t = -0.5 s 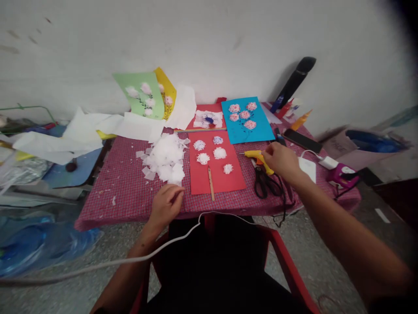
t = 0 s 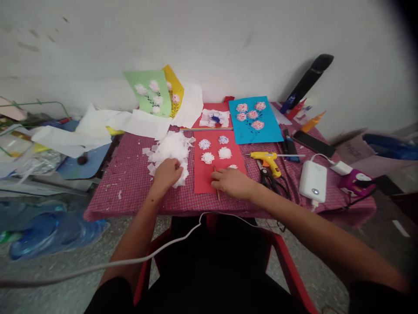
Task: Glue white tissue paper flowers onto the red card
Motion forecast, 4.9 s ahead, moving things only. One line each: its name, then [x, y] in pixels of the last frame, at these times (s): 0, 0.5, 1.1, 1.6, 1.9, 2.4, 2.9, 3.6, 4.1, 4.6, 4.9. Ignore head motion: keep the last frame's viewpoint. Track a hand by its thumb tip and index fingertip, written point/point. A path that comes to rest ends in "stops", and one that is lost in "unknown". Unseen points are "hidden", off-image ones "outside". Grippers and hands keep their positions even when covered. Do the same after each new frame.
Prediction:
thin wooden stick: [217, 183] [223, 176] [213, 176] [214, 179] [213, 181] [215, 180] [235, 186] [246, 187] [248, 186] [250, 191] [255, 193]
small white tissue paper square: hidden [179, 164] [197, 178] [197, 179] [195, 181] [198, 180] [212, 181] [219, 185] [224, 189] [225, 189] [233, 194]
left hand: [180, 168]/[179, 171] [180, 166]/[181, 167] [193, 179]/[193, 181] [194, 181]/[194, 183] [192, 179]/[190, 185] [197, 180]/[198, 177] [211, 181]/[208, 183] [219, 183]/[215, 186] [223, 191]/[222, 185] [225, 188]/[222, 187] [231, 196]/[230, 196]
right hand: [217, 186]/[218, 188] [219, 181]/[218, 178] [201, 177]/[204, 183] [202, 178]/[203, 182] [201, 181]/[202, 186] [199, 178]/[206, 183] [221, 182]/[223, 182] [242, 182]/[242, 184] [245, 181]/[242, 184] [251, 190]/[247, 189] [255, 188]/[252, 187]

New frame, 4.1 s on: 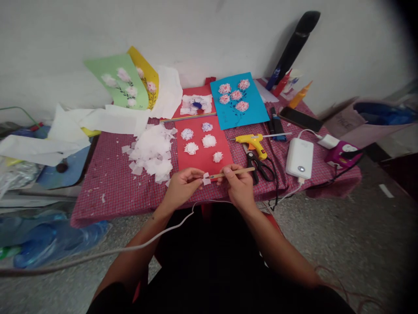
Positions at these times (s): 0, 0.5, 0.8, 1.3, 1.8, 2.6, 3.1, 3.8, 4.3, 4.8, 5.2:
thin wooden stick: [231, 173] [233, 177] [239, 178] [248, 181] [250, 159] [238, 156] [237, 156] [238, 157] [239, 156] [214, 180] [193, 186]
small white tissue paper square: [206, 179] [207, 179] [215, 183] [225, 184] [230, 163] [220, 158] hidden hidden hidden hidden hidden
left hand: [204, 181]/[204, 175] [207, 178]/[205, 177] [213, 185]/[213, 185] [222, 184]/[223, 187] [225, 162]/[229, 158] [212, 164]/[218, 160] [212, 166]/[221, 160] [214, 167]/[221, 163] [213, 166]/[220, 162] [164, 178]/[168, 174] [172, 185]/[172, 186]
right hand: [226, 169]/[224, 171] [232, 177]/[229, 176] [237, 174]/[235, 173] [244, 175]/[242, 177] [247, 155]/[245, 162] [233, 155]/[231, 159] [231, 156]/[227, 159] [232, 156]/[230, 158] [235, 155]/[233, 158] [211, 181]/[206, 179] [187, 188]/[178, 186]

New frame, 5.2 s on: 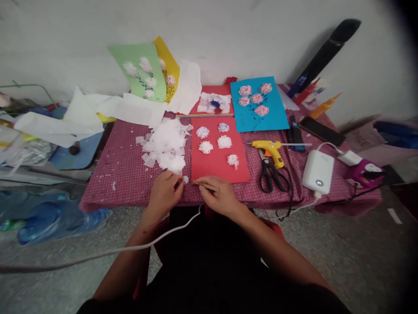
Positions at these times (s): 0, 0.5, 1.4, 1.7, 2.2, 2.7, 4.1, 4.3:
thin wooden stick: [208, 186] [208, 184] [225, 184] [243, 188] [270, 184] [283, 164] [260, 159] [259, 164]
small white tissue paper square: [185, 180] [184, 179] [204, 182] [219, 187] [246, 179] [255, 162] [239, 160] hidden
left hand: [183, 182]/[183, 182] [180, 180]/[183, 179] [202, 184]/[200, 180] [217, 189]/[215, 186] [245, 180]/[244, 177] [249, 160]/[254, 156] [228, 161]/[235, 159] [231, 161]/[240, 156]
right hand: [202, 187]/[193, 184] [204, 186]/[198, 184] [226, 182]/[223, 184] [243, 186]/[239, 185] [270, 177]/[265, 178] [280, 160]/[274, 165] [253, 157]/[248, 160] [249, 161]/[242, 162]

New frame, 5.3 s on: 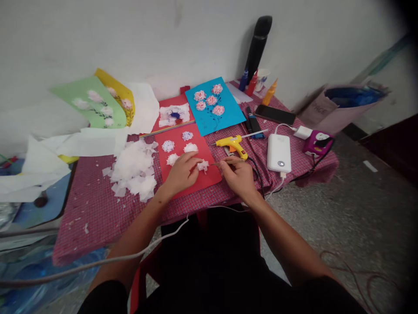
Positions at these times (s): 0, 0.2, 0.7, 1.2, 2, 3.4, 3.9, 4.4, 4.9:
thin wooden stick: [228, 162] [226, 167] [225, 165] [226, 165] [221, 172] [167, 187] [168, 185] [179, 182] [176, 183]
left hand: [196, 167]/[202, 162] [193, 175]/[199, 173] [198, 178]/[208, 172] [197, 179]/[206, 171] [169, 208]/[176, 202] [145, 189]/[148, 186] [150, 186]/[151, 179] [140, 178]/[144, 176] [137, 177]/[142, 176]
right hand: [222, 162]/[219, 165] [220, 167]/[217, 171] [220, 165]/[217, 167] [220, 165]/[218, 164] [215, 173]/[214, 172] [163, 189]/[158, 188] [165, 187]/[160, 186] [174, 185]/[170, 181] [172, 186]/[168, 182]

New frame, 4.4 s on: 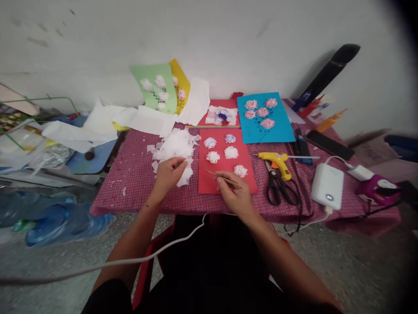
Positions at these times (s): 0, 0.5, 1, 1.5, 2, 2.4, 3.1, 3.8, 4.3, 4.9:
thin wooden stick: [224, 179] [221, 179] [219, 177] [220, 180] [225, 186] [244, 202] [265, 200] [272, 154] [266, 158] [263, 158]
small white tissue paper square: [187, 160] [185, 161] [176, 166] [194, 168] [200, 176] [216, 198] [236, 197] [252, 162] [247, 167] [245, 170]
left hand: [185, 162]/[187, 162] [183, 161]/[185, 162] [183, 163]/[185, 162] [193, 167]/[193, 168] [198, 179]/[200, 177] [217, 199]/[218, 199] [237, 198]/[238, 199] [249, 158]/[257, 156] [246, 160]/[254, 158] [239, 169]/[246, 169]
right hand: [219, 180]/[215, 175] [217, 180]/[213, 176] [215, 179]/[212, 174] [216, 181]/[211, 176] [221, 187]/[217, 183] [242, 200]/[237, 199] [262, 198]/[257, 198] [265, 151]/[264, 159] [259, 156]/[259, 164] [257, 157]/[257, 165]

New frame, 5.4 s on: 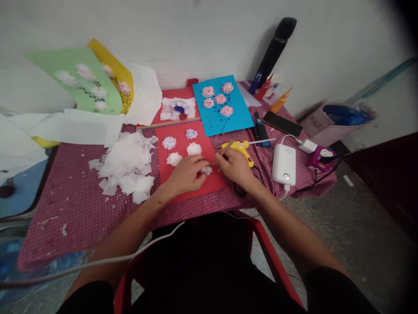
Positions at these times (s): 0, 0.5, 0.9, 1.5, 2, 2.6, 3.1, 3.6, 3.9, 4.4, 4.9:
thin wooden stick: [223, 154] [224, 153] [224, 153] [225, 152] [227, 153] [241, 158] [230, 168] [228, 172] [228, 174] stops
left hand: [204, 174]/[210, 167] [206, 173]/[210, 169] [207, 173]/[210, 169] [207, 173]/[209, 171] [206, 172]/[209, 168] [209, 177]/[211, 166] [207, 191]/[210, 180] [206, 190]/[208, 176] stops
right hand: [217, 155]/[219, 162] [218, 153]/[219, 160] [217, 152]/[219, 160] [219, 153]/[221, 157] [224, 155]/[222, 155] [235, 163]/[233, 160] [225, 170]/[222, 168] [222, 175]/[219, 174] [223, 175]/[218, 174] [221, 177]/[216, 176] [224, 179]/[219, 176]

